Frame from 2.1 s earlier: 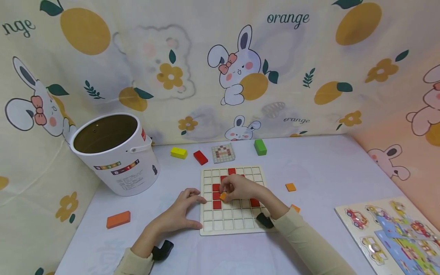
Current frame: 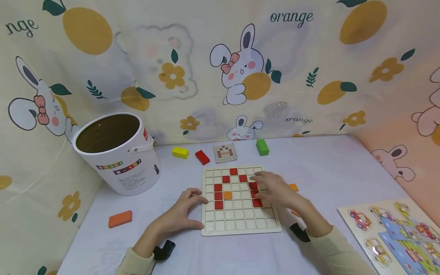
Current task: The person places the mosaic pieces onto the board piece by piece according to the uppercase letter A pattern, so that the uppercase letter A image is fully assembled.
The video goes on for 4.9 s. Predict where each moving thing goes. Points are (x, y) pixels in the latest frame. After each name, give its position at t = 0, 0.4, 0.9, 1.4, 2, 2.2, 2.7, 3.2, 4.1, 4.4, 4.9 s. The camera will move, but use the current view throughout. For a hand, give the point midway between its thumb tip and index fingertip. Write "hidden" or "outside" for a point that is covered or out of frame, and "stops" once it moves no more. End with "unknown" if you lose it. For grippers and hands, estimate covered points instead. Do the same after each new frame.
orange square mosaic tile: (293, 187) (293, 187) (293, 187) (285, 182) (240, 193) (240, 192) (238, 194) stops
right hand: (257, 187) (292, 185) (295, 187) (286, 185) (246, 188) (245, 190) (243, 193) (241, 195) (286, 206) (297, 210) (296, 208)

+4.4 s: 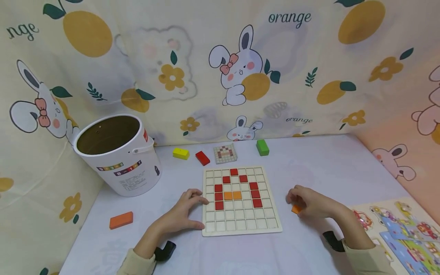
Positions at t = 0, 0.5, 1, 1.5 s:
orange square mosaic tile: (297, 210) (295, 207) (256, 194) (246, 194)
right hand: (298, 210) (296, 208) (259, 192) (248, 192)

